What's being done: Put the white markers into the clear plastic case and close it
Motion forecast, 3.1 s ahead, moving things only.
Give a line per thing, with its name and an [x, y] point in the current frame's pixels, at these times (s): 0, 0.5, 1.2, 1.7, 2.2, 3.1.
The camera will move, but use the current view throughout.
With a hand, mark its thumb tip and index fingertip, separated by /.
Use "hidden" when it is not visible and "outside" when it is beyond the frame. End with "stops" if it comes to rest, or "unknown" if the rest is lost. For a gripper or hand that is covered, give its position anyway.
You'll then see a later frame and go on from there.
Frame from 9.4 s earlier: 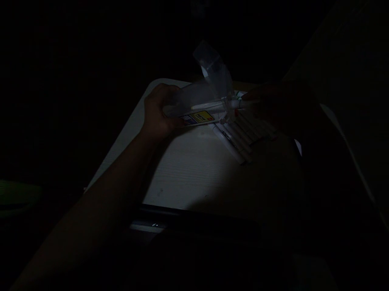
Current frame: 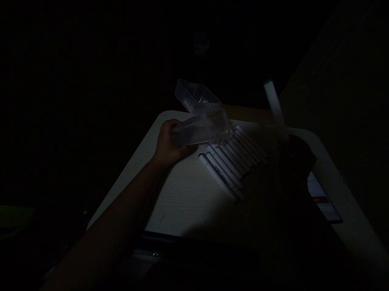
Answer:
clear plastic case with hinged lid: [201, 129] [199, 130] [198, 131] [197, 132] [198, 136] [199, 136]
white marker with green tip: [278, 115] [274, 113] [274, 116] hidden hidden [232, 144]
right hand: [281, 139]/[279, 136] [284, 140]/[282, 135] [297, 136]/[294, 130] unknown

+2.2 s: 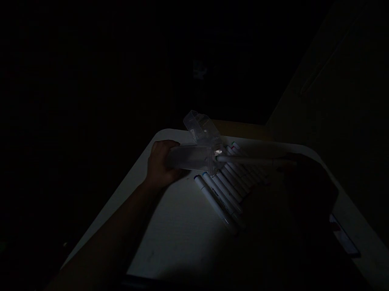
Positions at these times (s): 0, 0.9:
left hand: [188, 166]/[179, 148] [193, 175]/[179, 148]

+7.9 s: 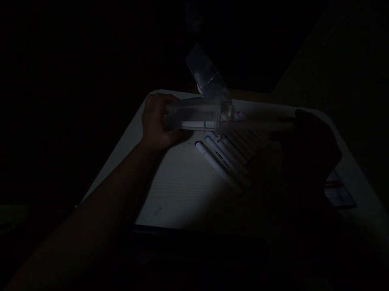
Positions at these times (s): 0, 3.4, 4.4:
white marker with pink band: hidden [265, 130] [234, 130]
right hand: [285, 132]/[287, 110] [284, 137]/[295, 113] [266, 135]/[265, 122]

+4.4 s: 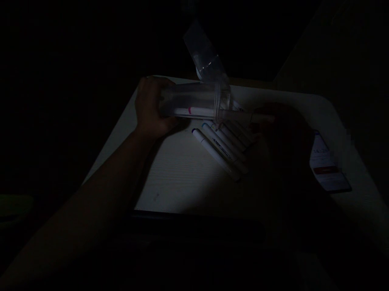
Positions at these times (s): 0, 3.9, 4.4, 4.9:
white marker with blue ends: hidden hidden [216, 115] [199, 114]

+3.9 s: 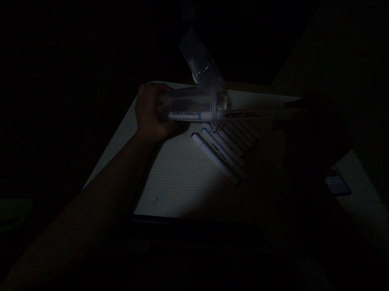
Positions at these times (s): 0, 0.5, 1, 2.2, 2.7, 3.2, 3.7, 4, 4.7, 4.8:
white marker with blue ends: hidden [214, 119] [198, 118] [196, 118] stops
white marker with pale yellow tip: hidden hidden hidden [248, 126] [256, 119] [268, 109] [235, 112] [226, 111] [214, 108] [212, 107]

